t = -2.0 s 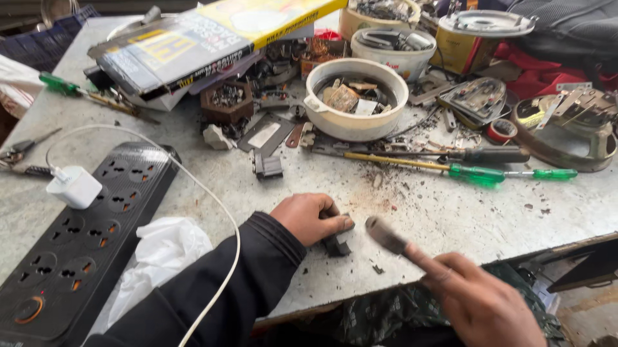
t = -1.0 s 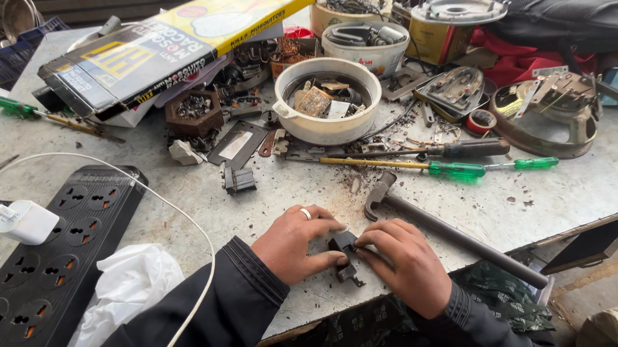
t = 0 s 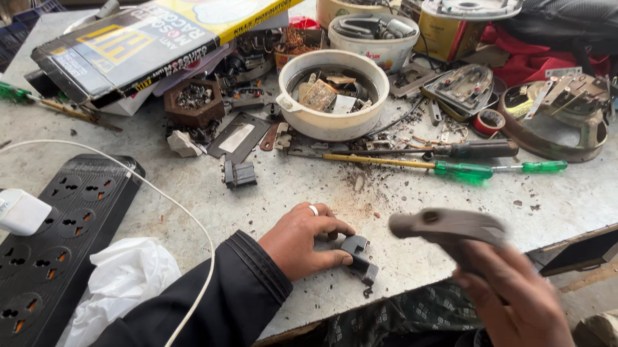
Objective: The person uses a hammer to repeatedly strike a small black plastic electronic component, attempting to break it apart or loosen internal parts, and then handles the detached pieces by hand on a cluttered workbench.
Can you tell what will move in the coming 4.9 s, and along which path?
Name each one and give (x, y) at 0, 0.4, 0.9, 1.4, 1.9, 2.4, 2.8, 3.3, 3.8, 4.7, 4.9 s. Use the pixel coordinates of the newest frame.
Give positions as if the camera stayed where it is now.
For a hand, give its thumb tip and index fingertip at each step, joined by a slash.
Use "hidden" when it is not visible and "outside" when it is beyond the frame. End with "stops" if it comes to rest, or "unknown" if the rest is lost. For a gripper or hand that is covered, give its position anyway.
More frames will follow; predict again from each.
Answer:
claw hammer: (473, 255) (476, 251) (447, 271) (445, 237) (440, 227) (440, 227) (440, 227) (440, 227) (440, 227) (434, 261) (480, 259)
small black plastic component: (357, 254) (359, 254) (357, 256) (358, 255) (355, 248) (369, 247) (364, 245) (363, 248) (356, 242) stops
left hand: (348, 266)/(352, 237) (349, 264)/(353, 235) (347, 264)/(352, 235) (351, 266)/(353, 228) (346, 259)/(358, 237) (361, 262)/(360, 230) (364, 265)/(358, 242) (361, 263)/(364, 240) (349, 245)/(354, 236) stops
right hand: (456, 270)/(451, 233) (441, 275)/(430, 257) (441, 288)/(408, 251) (426, 243)/(409, 204) (370, 255)/(364, 231) (373, 260)/(377, 243) (377, 260)/(376, 238) (376, 260)/(376, 247) (384, 248)/(380, 228) (441, 289)/(439, 239) (467, 288)/(480, 238)

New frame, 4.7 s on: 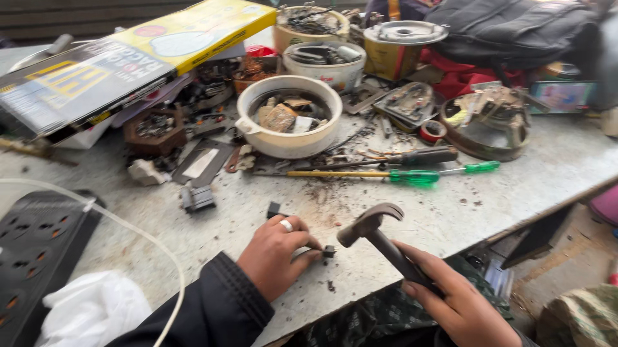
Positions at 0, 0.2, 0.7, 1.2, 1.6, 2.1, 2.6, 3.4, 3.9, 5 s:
claw hammer: (401, 262) (438, 256) (404, 269) (420, 280) (415, 280) (406, 285) (407, 282) (407, 266) (388, 278) (398, 237)
left hand: (319, 259)/(316, 250) (322, 258)/(319, 250) (321, 258)/(317, 250) (316, 264)/(316, 255) (323, 268)/(326, 242) (322, 264)/(328, 244) (321, 267)/(321, 254) (323, 269)/(320, 233) (322, 265)/(319, 217) (319, 266)/(316, 249)
right hand: (410, 289)/(404, 241) (431, 284)/(436, 236) (410, 288)/(396, 243) (420, 294)/(399, 243) (411, 294)/(392, 246) (409, 306)/(390, 256) (411, 302)/(406, 259) (408, 301)/(393, 260) (398, 306)/(383, 259) (398, 248)/(385, 210)

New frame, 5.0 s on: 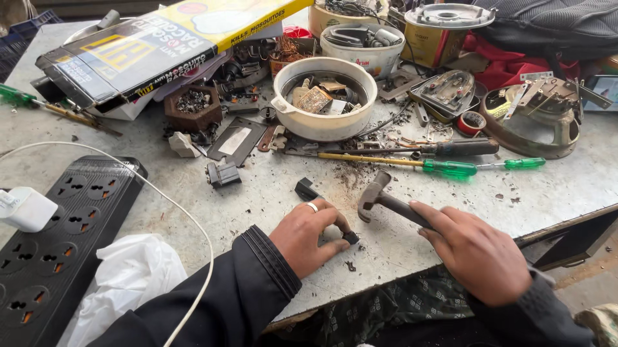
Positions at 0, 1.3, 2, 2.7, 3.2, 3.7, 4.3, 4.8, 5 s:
claw hammer: (430, 225) (439, 199) stops
small black plastic component: (351, 237) (355, 234) (356, 237) (355, 240) (358, 239) (367, 239) (359, 233) stops
left hand: (345, 247)/(343, 230) (354, 244)/(353, 228) (358, 249)/(351, 234) (353, 252)/(352, 238) (354, 250)/(353, 236) (355, 250)/(360, 237) (348, 236)/(354, 224) (347, 239)/(351, 221) (351, 242)/(357, 217)
right hand: (427, 236)/(416, 197) (366, 252)/(367, 233) (369, 250)/(364, 237) (367, 248)/(362, 234) (372, 245)/(364, 231) (373, 243)/(368, 233) (372, 245)/(364, 219) (364, 249)/(363, 226) (365, 247)/(364, 224)

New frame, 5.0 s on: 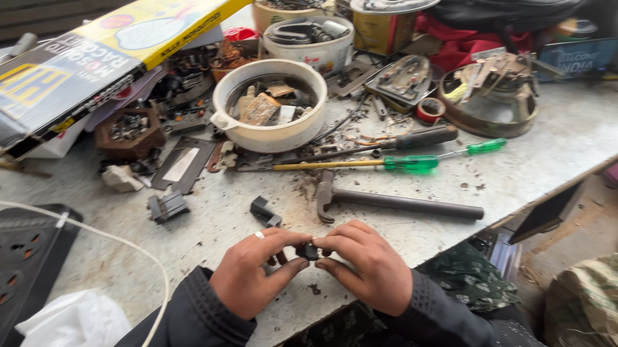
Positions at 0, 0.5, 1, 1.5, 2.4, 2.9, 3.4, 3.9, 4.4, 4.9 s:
claw hammer: (391, 201) (391, 201) (391, 201) (391, 201) (408, 253) (447, 232) (387, 258) (408, 261) (413, 257) (396, 262)
left hand: (304, 266)/(308, 237) (303, 269)/(307, 249) (302, 272)/(305, 247) (299, 267)/(300, 257) (302, 257)/(299, 249) (299, 254)/(296, 247) (300, 255)/(297, 250) (302, 261)/(303, 253) (306, 260)/(304, 253) (300, 267)/(301, 252)
right hand: (320, 268)/(317, 242) (319, 267)/(317, 251) (319, 266)/(320, 256) (333, 253)/(331, 232) (411, 275)/(402, 228) (449, 262)/(454, 215) (387, 277)/(369, 231) (407, 282)/(394, 233) (413, 279)/(405, 234) (408, 283)/(381, 245)

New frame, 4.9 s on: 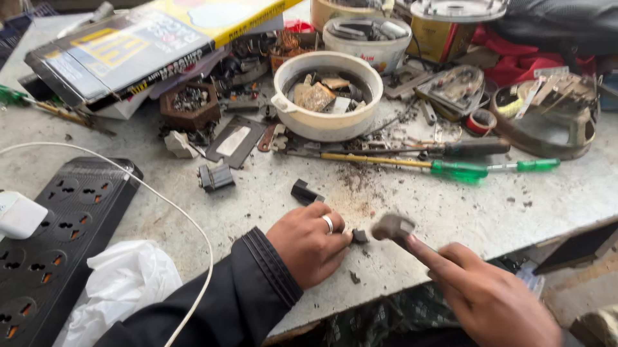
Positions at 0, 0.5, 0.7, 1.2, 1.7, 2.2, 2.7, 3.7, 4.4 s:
claw hammer: (435, 262) (470, 243) (425, 261) (441, 223) (435, 211) (435, 211) (438, 215) (485, 244) (509, 231)
left hand: (343, 251)/(345, 237) (344, 255)/(344, 243) (345, 255)/(344, 241) (349, 249)/(348, 231) (355, 246)/(360, 228) (354, 247)/(371, 231) (346, 247)/(344, 241) (346, 245)/(341, 243) (346, 242)/(340, 238)
right hand: (442, 285)/(419, 244) (483, 269)/(465, 241) (438, 286)/(404, 242) (416, 226)/(398, 191) (374, 251)/(369, 230) (375, 249)/(371, 229) (419, 218)/(421, 190) (480, 269)/(482, 230) (512, 269)/(522, 232)

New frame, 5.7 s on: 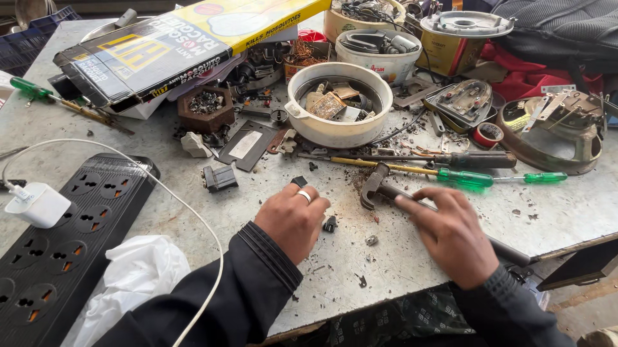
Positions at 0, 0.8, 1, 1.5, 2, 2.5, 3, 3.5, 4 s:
claw hammer: (435, 216) (437, 215) (437, 215) (437, 215) (437, 215) (422, 210) (424, 209) (436, 214) (452, 216)
black plastic casing piece: (299, 182) (299, 182) (299, 182) (305, 192) (304, 192) (326, 222) (326, 222) (326, 222) hidden
gray and black plastic switch block: (219, 178) (219, 178) (219, 178) (219, 178) (219, 178) (219, 178) (266, 181) (328, 185) (378, 238)
small metal part: (372, 240) (525, 154) (566, 127) hidden hidden hidden hidden hidden hidden
left hand: (325, 219)/(322, 209) (349, 248)/(355, 232) (349, 245)/(356, 229) (315, 194)/(319, 175) (301, 185)/(298, 164) (295, 172)/(291, 146) (248, 159)/(252, 147) (345, 198)/(333, 175) (370, 254)/(364, 225)
right hand: (412, 217)/(398, 197) (535, 161)/(536, 151) (570, 129)/(571, 125) (565, 132)/(568, 129) (375, 89)/(365, 71) (425, 234)/(417, 203) (438, 226)/(427, 207) (439, 228)/(431, 210) (441, 224)/(435, 206)

